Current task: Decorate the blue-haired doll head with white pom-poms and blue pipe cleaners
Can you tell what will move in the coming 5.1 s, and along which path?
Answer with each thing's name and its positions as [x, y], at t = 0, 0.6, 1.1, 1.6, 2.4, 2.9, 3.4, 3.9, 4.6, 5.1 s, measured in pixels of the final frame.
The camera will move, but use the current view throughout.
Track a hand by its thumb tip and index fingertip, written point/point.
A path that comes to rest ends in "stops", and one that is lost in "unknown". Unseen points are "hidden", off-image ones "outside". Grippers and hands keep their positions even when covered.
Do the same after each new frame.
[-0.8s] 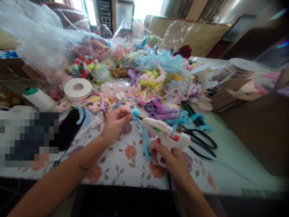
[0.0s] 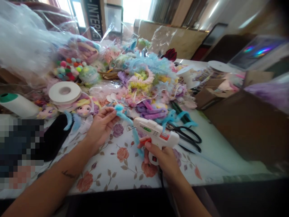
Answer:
white hot glue gun: [156, 136] [224, 124] [219, 125] stops
long light blue pipe cleaner: [135, 134] [141, 144] [140, 145] [136, 140] stops
left hand: [118, 110]/[113, 110] [121, 114]/[117, 112] [125, 117]/[121, 116] [129, 122]/[125, 122] [131, 125]/[128, 122] [131, 126]/[130, 124] [130, 125]/[129, 124] [129, 126]/[127, 124] [131, 126]/[129, 123] [130, 123]/[130, 121]
right hand: [144, 142]/[140, 140] [211, 125]/[214, 127] [185, 125]/[184, 127] [135, 123]/[135, 123] [134, 122]/[137, 126] [133, 122]/[135, 126] [132, 124]/[133, 127] [131, 125]/[132, 129] [131, 125]/[132, 128] [133, 124]/[133, 126]

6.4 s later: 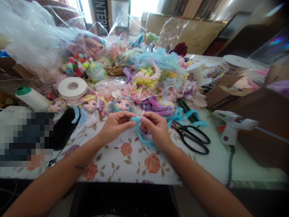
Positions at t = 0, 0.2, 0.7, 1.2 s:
left hand: [138, 123]/[137, 117] [139, 124]/[136, 119] [133, 115]/[135, 113] [135, 120]/[136, 116]

